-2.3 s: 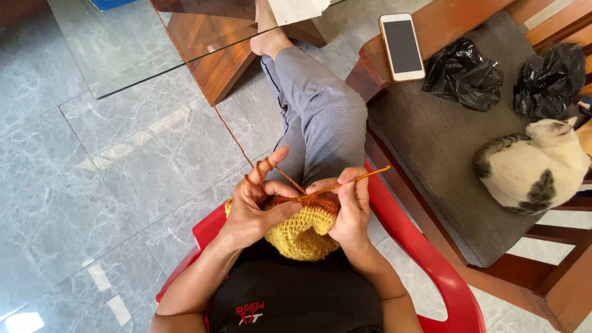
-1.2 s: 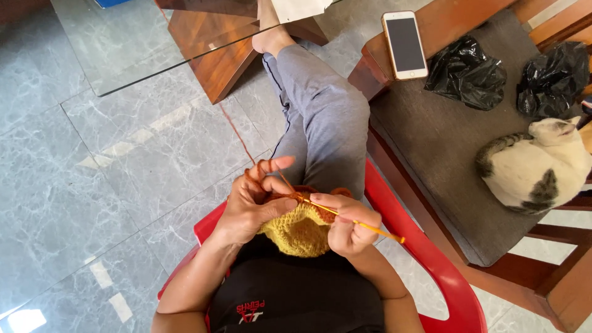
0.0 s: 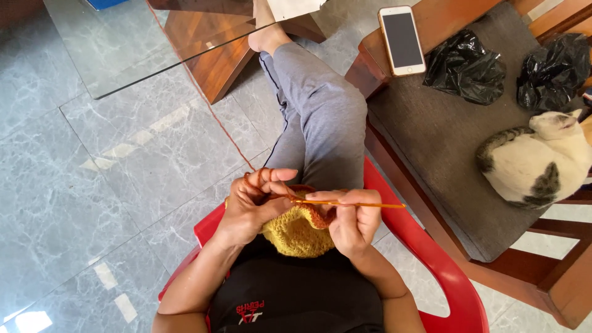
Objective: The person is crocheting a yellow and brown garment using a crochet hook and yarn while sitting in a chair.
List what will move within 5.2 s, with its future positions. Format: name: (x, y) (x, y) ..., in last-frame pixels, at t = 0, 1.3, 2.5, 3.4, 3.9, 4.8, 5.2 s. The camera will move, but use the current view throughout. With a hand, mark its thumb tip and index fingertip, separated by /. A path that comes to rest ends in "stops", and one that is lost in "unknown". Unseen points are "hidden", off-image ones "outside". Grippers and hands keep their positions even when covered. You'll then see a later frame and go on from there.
gold crochet hook: (348, 203) (313, 210) (349, 201) (342, 203) (325, 210) (348, 191) (348, 220)
left hand: (294, 204)/(292, 172) (307, 214)/(267, 147) (294, 204)/(288, 161) (299, 238)/(273, 143) (309, 218)/(275, 145) (294, 208)/(284, 157) (293, 201)/(278, 158)
right hand: (348, 201)/(344, 203) (313, 208)/(309, 210) (349, 200)/(346, 199) (342, 202)/(340, 201) (317, 207)/(313, 207) (355, 191)/(349, 190) (342, 214)/(339, 214)

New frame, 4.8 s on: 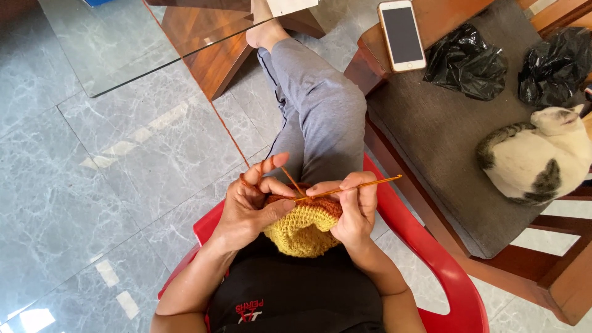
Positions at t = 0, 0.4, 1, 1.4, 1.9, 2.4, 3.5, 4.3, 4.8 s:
gold crochet hook: (348, 189) (348, 219) (347, 221) (338, 199) (348, 191) (312, 205) (343, 199) (343, 188) (309, 197)
left hand: (294, 206)/(283, 155) (293, 199)/(278, 156) (290, 200)/(282, 161) (302, 211)/(300, 173) (265, 245)/(287, 176) (309, 200)/(284, 156) (288, 202)/(286, 169) (256, 226)/(284, 169) (298, 198)/(278, 152)
right hand: (356, 189)/(349, 188) (342, 212)/(339, 212) (338, 218)/(339, 217) (335, 196)/(330, 196) (349, 194)/(346, 193) (302, 199)/(304, 202) (347, 200)/(348, 199) (345, 190)/(343, 187) (308, 201)/(307, 202)

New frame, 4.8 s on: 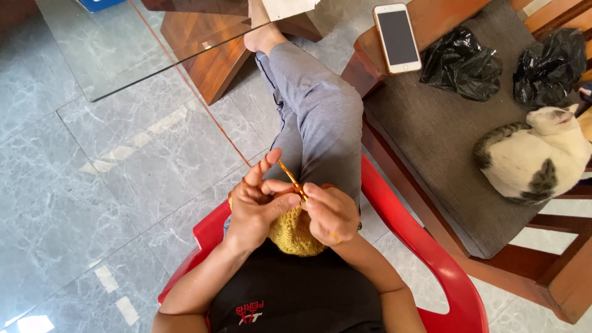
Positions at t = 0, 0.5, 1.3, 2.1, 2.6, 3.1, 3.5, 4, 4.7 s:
gold crochet hook: (307, 198) (348, 212) (332, 196) (355, 189) (346, 192) (322, 209) (337, 189) (344, 200) (342, 219)
brown yarn strand: (228, 137) (226, 138) (228, 139) (206, 136) (218, 132) (220, 133) (222, 137) (218, 134) (219, 132)
left hand: (296, 200)/(275, 154) (282, 206)/(284, 179) (298, 212)/(296, 185) (255, 184)/(265, 192) (301, 214)/(254, 140) (302, 213)/(276, 149) (287, 208)/(278, 151) (283, 200)/(275, 153) (281, 198)/(276, 159)
right hand: (306, 202)/(305, 203) (350, 211)/(352, 210) (333, 197)/(334, 195) (356, 184)/(355, 184) (346, 193)/(352, 187) (318, 211)/(317, 214) (343, 190)/(342, 188) (345, 200)/(343, 199) (337, 216)/(337, 216)

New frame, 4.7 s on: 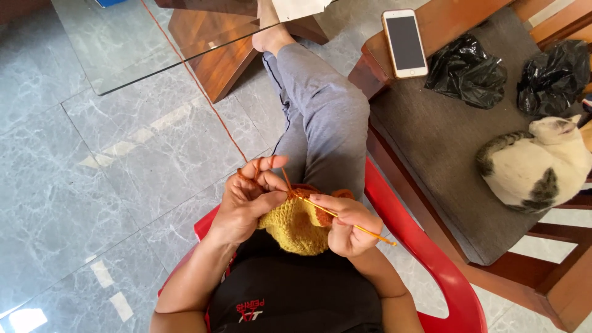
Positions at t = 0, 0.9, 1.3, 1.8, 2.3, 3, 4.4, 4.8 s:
gold crochet hook: (346, 220) (352, 194) (332, 208) (309, 203) (351, 214) (349, 194) (349, 215) (334, 203)
brown yarn strand: (227, 130) (206, 129) (228, 131) (231, 134) (225, 132) (204, 128) (235, 136) (239, 136)
left hand: (286, 198)/(281, 159) (283, 184)/(276, 173) (302, 213)/(284, 147) (294, 199)/(278, 148) (289, 202)/(287, 163) (283, 193)/(275, 199) (290, 212)/(293, 173) (300, 211)/(300, 175)
right hand: (341, 217)/(340, 217) (354, 194)/(350, 196) (331, 210)/(340, 209) (310, 207)/(307, 207) (351, 213)/(347, 212) (356, 194)/(351, 194) (350, 217)/(349, 214) (335, 201)/(334, 201)

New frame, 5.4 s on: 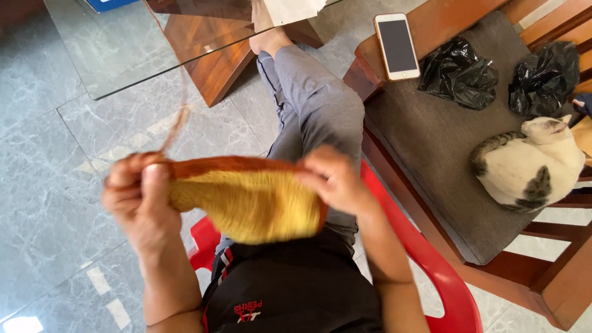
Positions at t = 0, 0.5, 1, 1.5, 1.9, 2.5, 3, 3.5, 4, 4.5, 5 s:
gold crochet hook: (172, 132) (327, 220) (346, 222) (325, 178) (329, 180) (339, 178) (376, 212) (379, 205) (389, 232) (363, 151) (362, 121)
yellow and brown crochet piece: (250, 196) (296, 170) (289, 170) (269, 170) (274, 169) (281, 173) (291, 198) (295, 199) (303, 213) (301, 200) (299, 97)
brown yarn strand: (183, 93) (222, 126) (227, 124) (220, 119) (224, 125) (206, 122) (241, 126) (199, 129) (214, 132) (194, 100) (170, 68)
left hand: (159, 162)/(155, 164) (297, 211)/(298, 208) (317, 216)/(316, 216) (297, 185)/(299, 185) (298, 182)/(301, 186) (260, 170)/(260, 171) (284, 300)/(325, 292) (217, 293)/(356, 255) (320, 328)/(390, 235) (286, 150)/(258, 91) (212, 155)/(234, 176)
right hand: (293, 176)/(303, 181) (372, 193)/(367, 166) (340, 153)/(347, 135) (314, 166)/(300, 160) (312, 186)/(306, 177) (326, 178)/(317, 175) (364, 220)/(357, 220) (367, 213)/(358, 215) (380, 241)/(367, 240) (347, 157)/(340, 161) (334, 139)/(323, 137)

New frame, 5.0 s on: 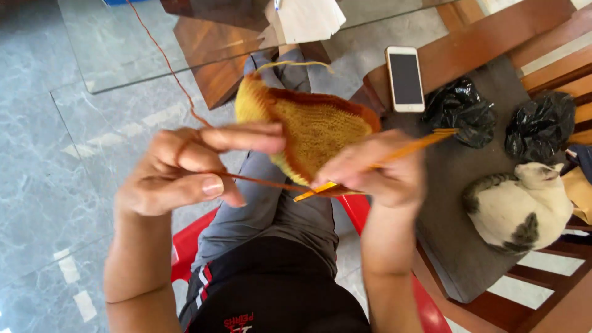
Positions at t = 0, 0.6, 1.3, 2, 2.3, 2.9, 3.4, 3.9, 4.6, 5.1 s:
gold crochet hook: (375, 165) (334, 209) (336, 195) (322, 221) (341, 217) (336, 196) (321, 218) (342, 205) (313, 212) (342, 217)
yellow and brown crochet piece: (313, 131) (288, 153) (276, 170) (281, 170) (278, 175) (280, 175) (285, 169) (281, 176) (282, 173) (278, 178)
brown yarn strand: (185, 93) (204, 117) (207, 128) (204, 133) (205, 129) (201, 126) (206, 131) (203, 128) stops
left hand: (218, 188)/(236, 208) (302, 201)/(274, 138) (288, 211)/(289, 164) (295, 212)/(292, 172) (289, 207)/(291, 184) (272, 212)/(285, 195) (310, 217)/(298, 169) (293, 207)/(292, 178) (303, 205)/(292, 168) (288, 217)/(295, 195)
right hand: (344, 179)/(332, 175) (311, 192)/(308, 186) (335, 195)/(328, 199) (314, 216)/(311, 215) (337, 214)/(331, 215) (333, 197)/(325, 198) (311, 212)/(313, 212) (344, 205)/(334, 206) (309, 207)/(307, 207) (339, 216)/(334, 216)

